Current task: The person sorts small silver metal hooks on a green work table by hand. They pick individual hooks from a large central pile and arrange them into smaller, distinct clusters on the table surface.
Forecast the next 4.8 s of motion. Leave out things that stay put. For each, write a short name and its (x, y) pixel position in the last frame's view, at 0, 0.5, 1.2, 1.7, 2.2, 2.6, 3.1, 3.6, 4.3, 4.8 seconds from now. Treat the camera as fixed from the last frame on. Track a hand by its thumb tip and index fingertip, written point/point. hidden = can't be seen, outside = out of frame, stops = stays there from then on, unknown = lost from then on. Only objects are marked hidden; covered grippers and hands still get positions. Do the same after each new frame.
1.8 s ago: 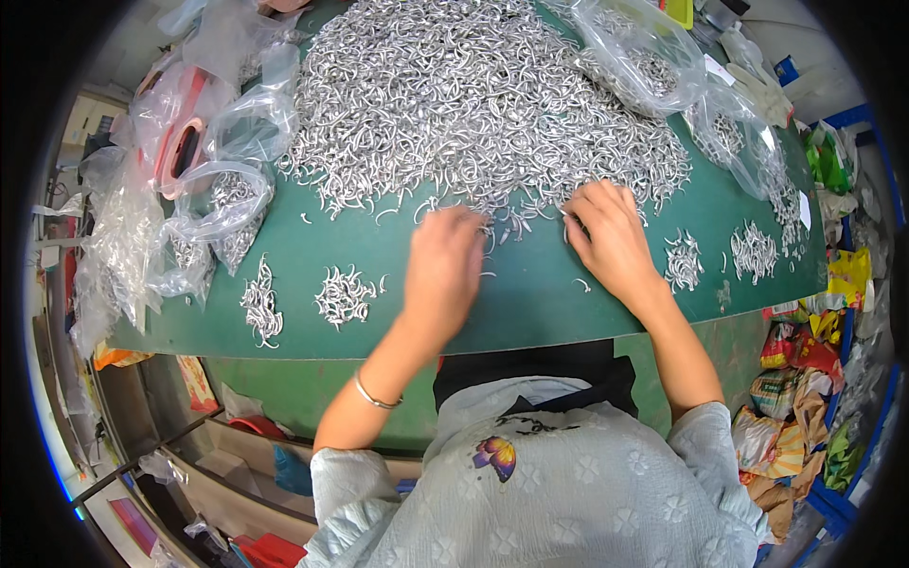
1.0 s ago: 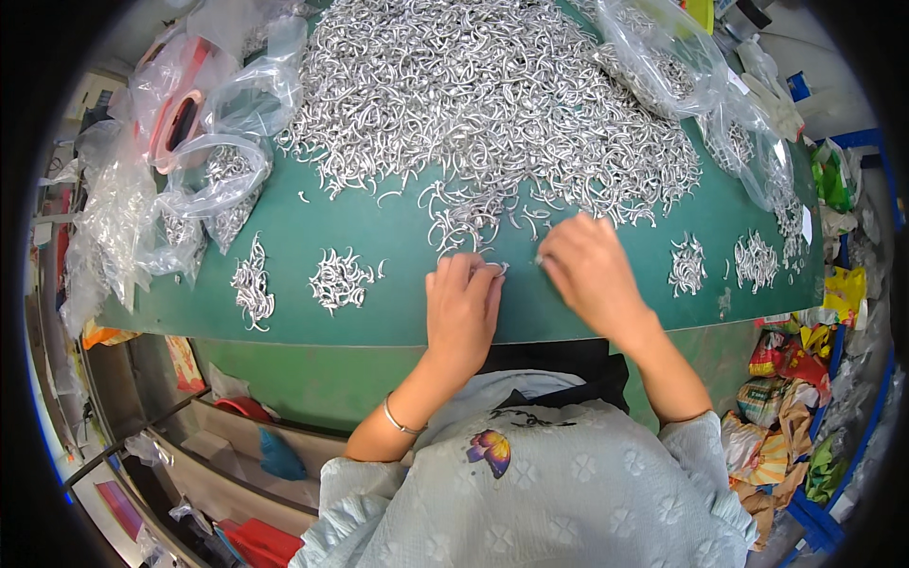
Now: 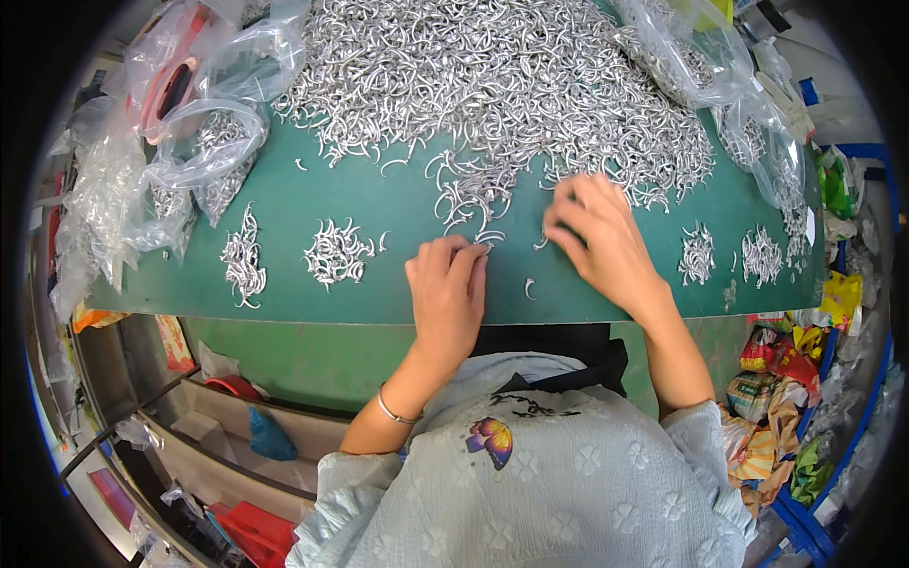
left hand: (480, 261)/(483, 249) (530, 257)/(544, 235) (507, 286)/(521, 264) (504, 284)/(510, 261) (502, 289)/(507, 266) (482, 289)/(495, 271) (505, 314)/(507, 295) (437, 267)/(437, 258) (530, 278)/(556, 253) (533, 346)/(550, 336)
right hand: (554, 233)/(554, 223) (577, 214)/(580, 203) (624, 253)/(627, 231) (557, 274)/(566, 262) (528, 291)/(531, 275) (534, 292)/(536, 283) (529, 270)/(527, 260) (551, 294)/(551, 278) (595, 266)/(589, 255) (576, 311)/(577, 261)

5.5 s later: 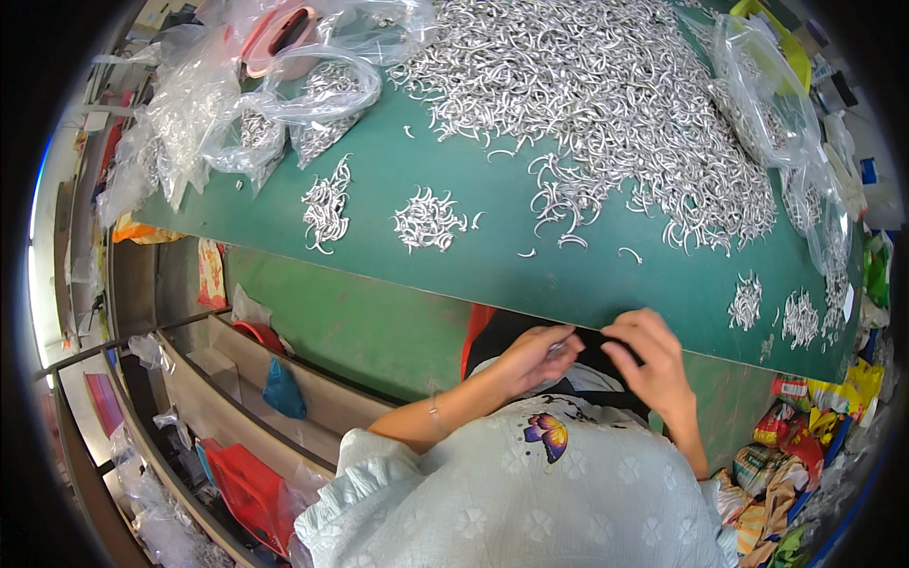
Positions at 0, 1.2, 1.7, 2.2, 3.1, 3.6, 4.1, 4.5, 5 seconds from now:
pair of long silver hooks: (572, 240) (572, 240) (572, 240) (572, 240) (572, 240) (572, 240) (594, 255) (583, 272) (591, 299)
curved silver hook: hidden hidden hidden hidden hidden (619, 245) (619, 245) (615, 250) (606, 268)
left hand: (563, 327)/(575, 348) (524, 271)/(536, 255) (535, 261)/(534, 232) (523, 260)/(530, 247) (521, 268)/(520, 254) (573, 298)/(578, 286) (570, 276)/(580, 250) (560, 280)/(568, 265) (568, 311)/(580, 293)
right hand: (606, 347)/(609, 332) (660, 279)/(662, 239) (647, 273)/(652, 247) (645, 270)/(645, 250) (620, 242)/(620, 235) (580, 307)/(585, 282) (739, 305)/(748, 296) (612, 262)/(623, 240) (612, 278)/(619, 273)

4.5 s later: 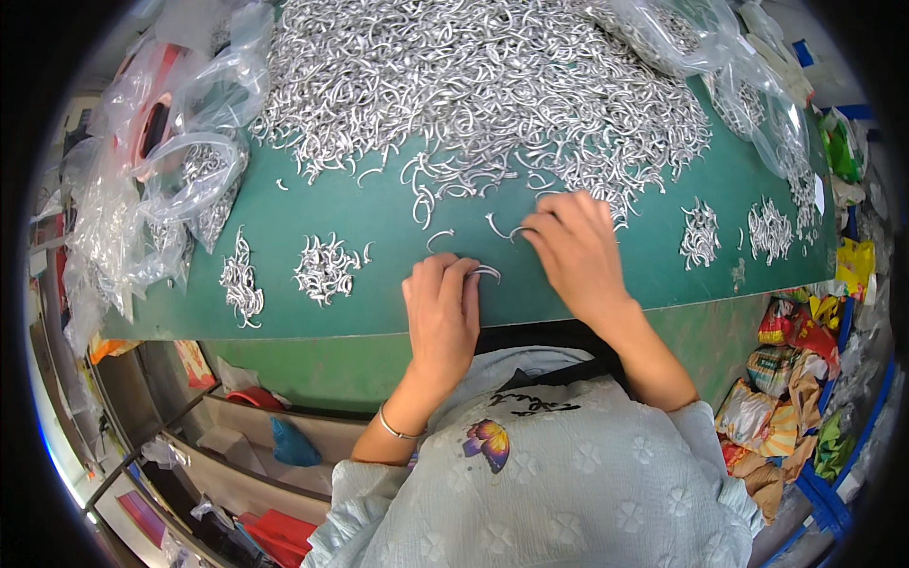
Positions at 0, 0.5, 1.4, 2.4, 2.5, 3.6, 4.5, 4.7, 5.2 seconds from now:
pair of long silver hooks: (486, 271) (505, 297) (484, 298) stops
curved silver hook: (520, 230) (516, 254) hidden hidden hidden hidden hidden hidden hidden
left hand: (475, 279)/(476, 263) (495, 307)/(498, 287) (494, 318)/(509, 283) (481, 261)/(489, 245) (471, 257)/(477, 242) (409, 208)/(415, 198) (458, 243)/(464, 231) (456, 248)/(466, 232) (441, 243)/(448, 228)
right hand: (526, 241)/(527, 215) (529, 259)/(534, 252) (509, 267)/(504, 253) (541, 208)/(542, 202) (548, 204)/(550, 198) (558, 224)/(561, 220) (508, 258)/(508, 249) (536, 223)/(536, 207) (510, 259)/(514, 242)

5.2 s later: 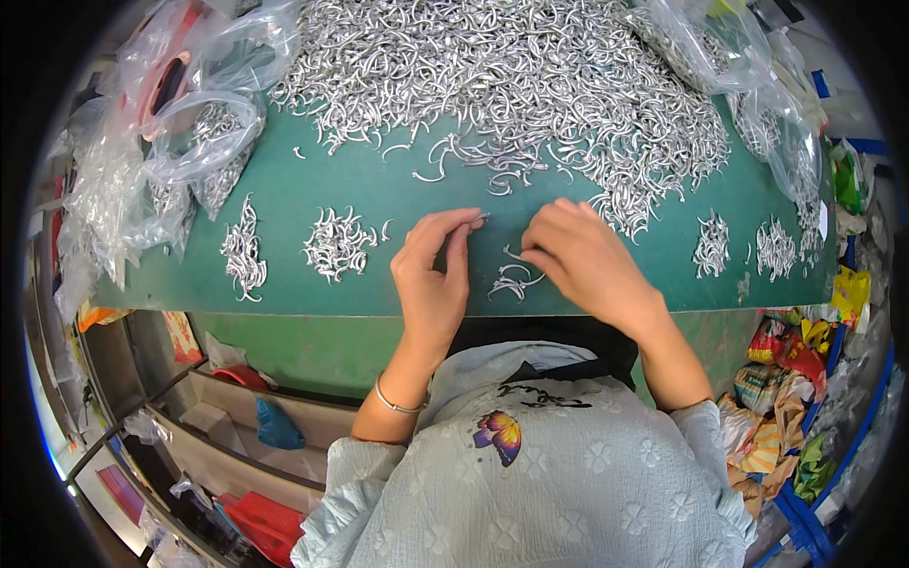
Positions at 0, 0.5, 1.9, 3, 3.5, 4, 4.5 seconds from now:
left hand: (465, 227)/(475, 212) (467, 230)/(478, 215) (475, 242)/(471, 230) (487, 237)/(497, 217) (529, 273)/(541, 249) (494, 265)/(505, 240) (473, 256)/(485, 227)
right hand: (532, 251)/(538, 234) (550, 200)/(559, 187) (568, 198)/(581, 191) (561, 202)/(565, 191) (563, 192)/(563, 172) (583, 199)/(589, 191) (538, 238)/(532, 218)

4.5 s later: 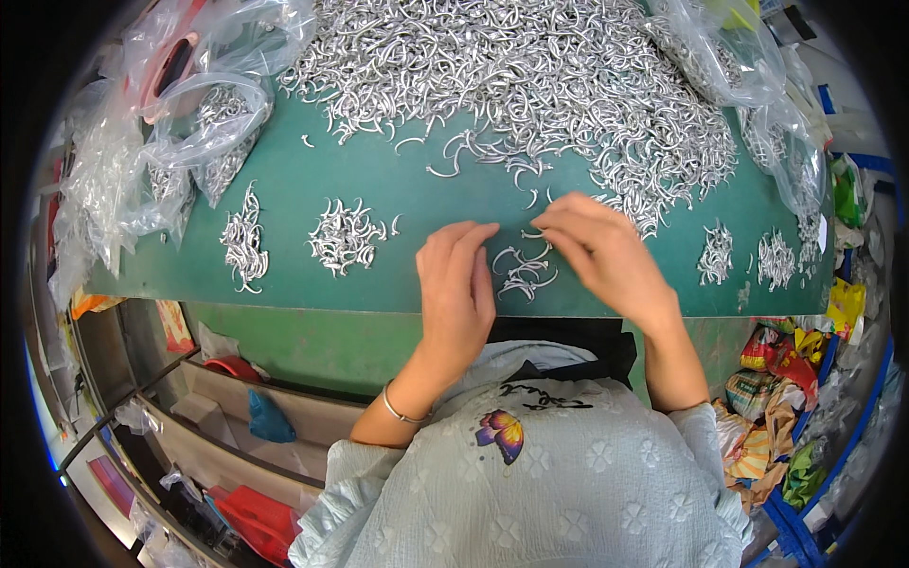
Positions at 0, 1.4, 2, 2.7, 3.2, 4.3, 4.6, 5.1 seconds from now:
left hand: (482, 255)/(497, 226) (528, 282)/(539, 258) (506, 280)/(518, 259) unknown
right hand: (548, 239)/(543, 219) (551, 189)/(553, 173) (561, 236)/(564, 226) (575, 208)/(578, 198) (607, 184)/(609, 171) (573, 187)/(579, 176) (505, 223)/(509, 218) (548, 246)/(554, 235)

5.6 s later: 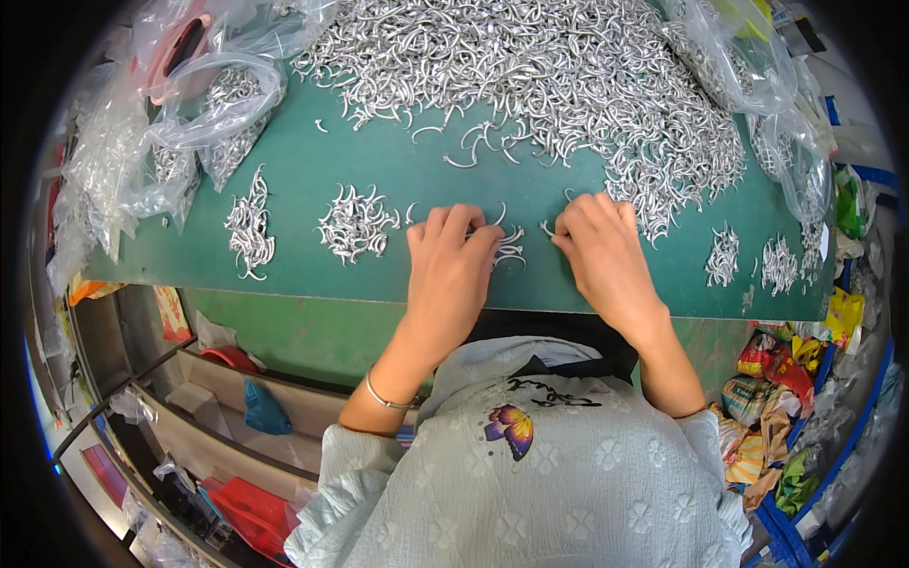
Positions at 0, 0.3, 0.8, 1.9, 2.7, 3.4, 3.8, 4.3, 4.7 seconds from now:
left hand: (490, 247)/(498, 230) (490, 247)/(495, 235) (484, 243)/(486, 231) (453, 228)/(464, 209) (468, 254)/(488, 231) (532, 278)/(544, 237) (526, 280)/(537, 241) (523, 271)/(533, 259) (519, 268)/(533, 258)
right hand: (556, 239)/(564, 233) (557, 230)/(566, 227) (729, 272)/(734, 273) (526, 242)/(523, 230) (522, 251)/(528, 244) (626, 240)/(635, 230) (546, 258)/(546, 237) (646, 231)/(675, 198) (553, 177)/(580, 132)

